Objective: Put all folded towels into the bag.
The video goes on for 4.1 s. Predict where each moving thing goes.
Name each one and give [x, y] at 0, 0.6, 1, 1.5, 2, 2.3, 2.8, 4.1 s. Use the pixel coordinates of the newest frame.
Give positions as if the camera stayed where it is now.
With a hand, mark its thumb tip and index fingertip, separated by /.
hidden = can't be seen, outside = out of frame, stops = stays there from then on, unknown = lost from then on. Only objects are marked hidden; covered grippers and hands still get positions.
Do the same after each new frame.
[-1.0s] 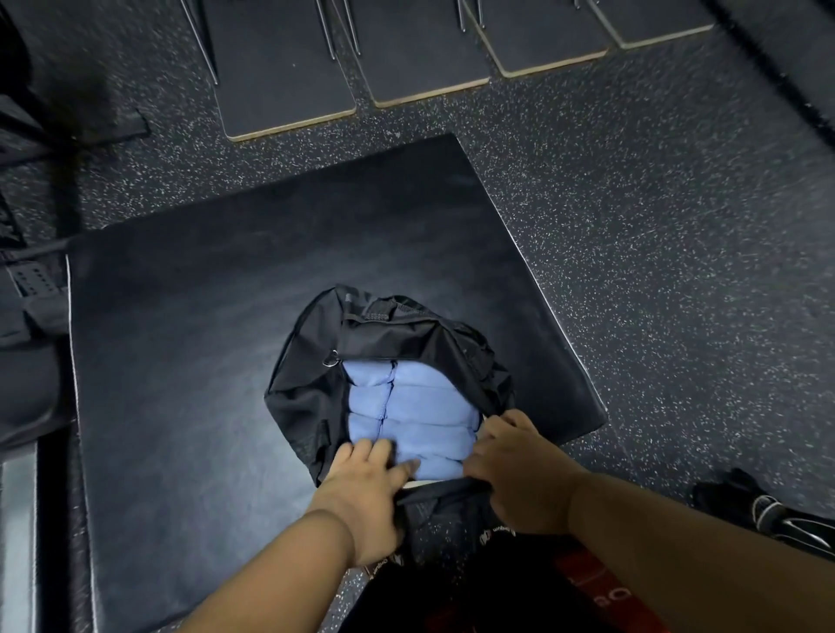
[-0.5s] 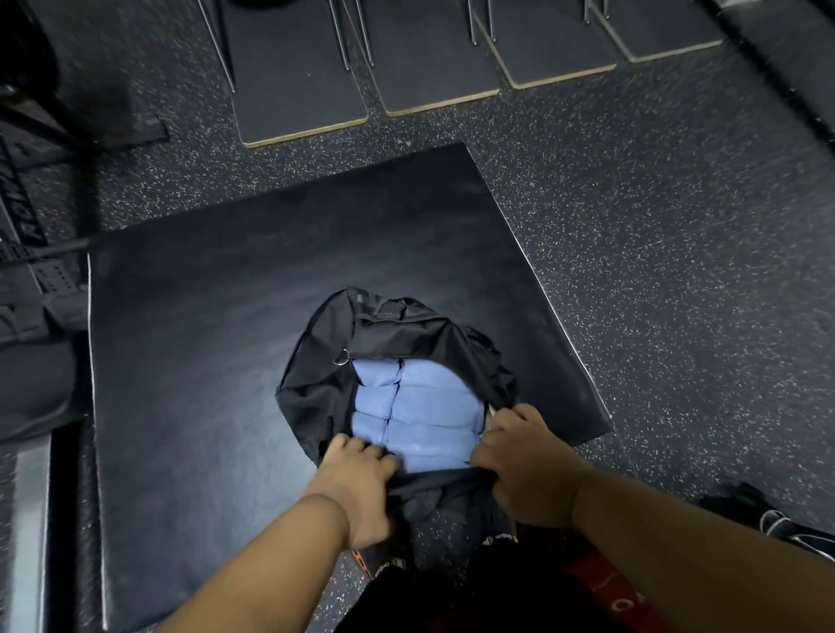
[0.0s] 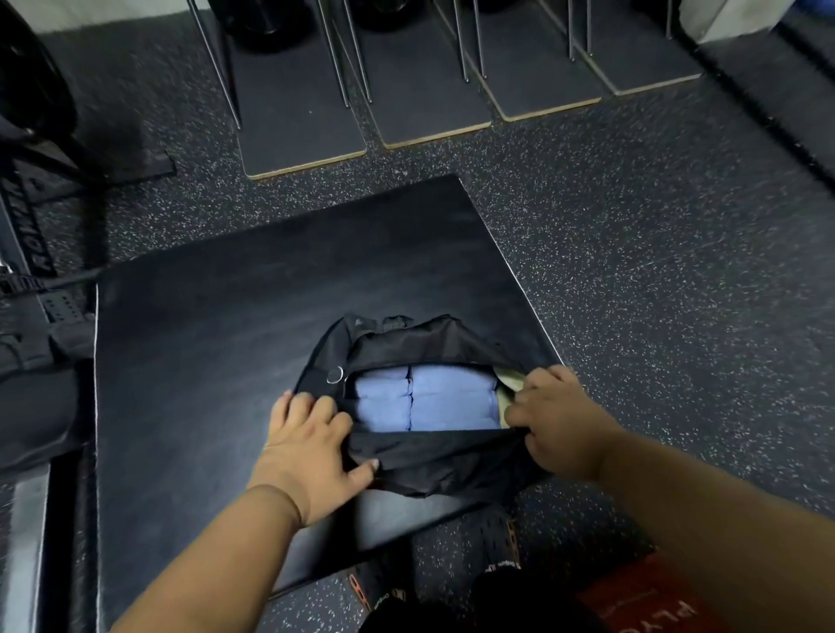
black duffel bag: [417, 407] [424, 412] [427, 402] [431, 400] [433, 397] [434, 402] [441, 408] [396, 405]
left hand: [372, 471]/[338, 449] [377, 486]/[349, 474] [508, 439]/[494, 405] [509, 426]/[494, 416] [497, 406]/[495, 417] [505, 410]/[508, 408] [458, 407]/[462, 407] [300, 401]/[276, 409]
right hand: [539, 447]/[527, 436] [538, 434]/[534, 390] [514, 428]/[506, 390] [514, 414]/[511, 416] [504, 419]/[520, 429] [520, 421]/[533, 431] [554, 425]/[560, 438] [491, 365]/[499, 376]

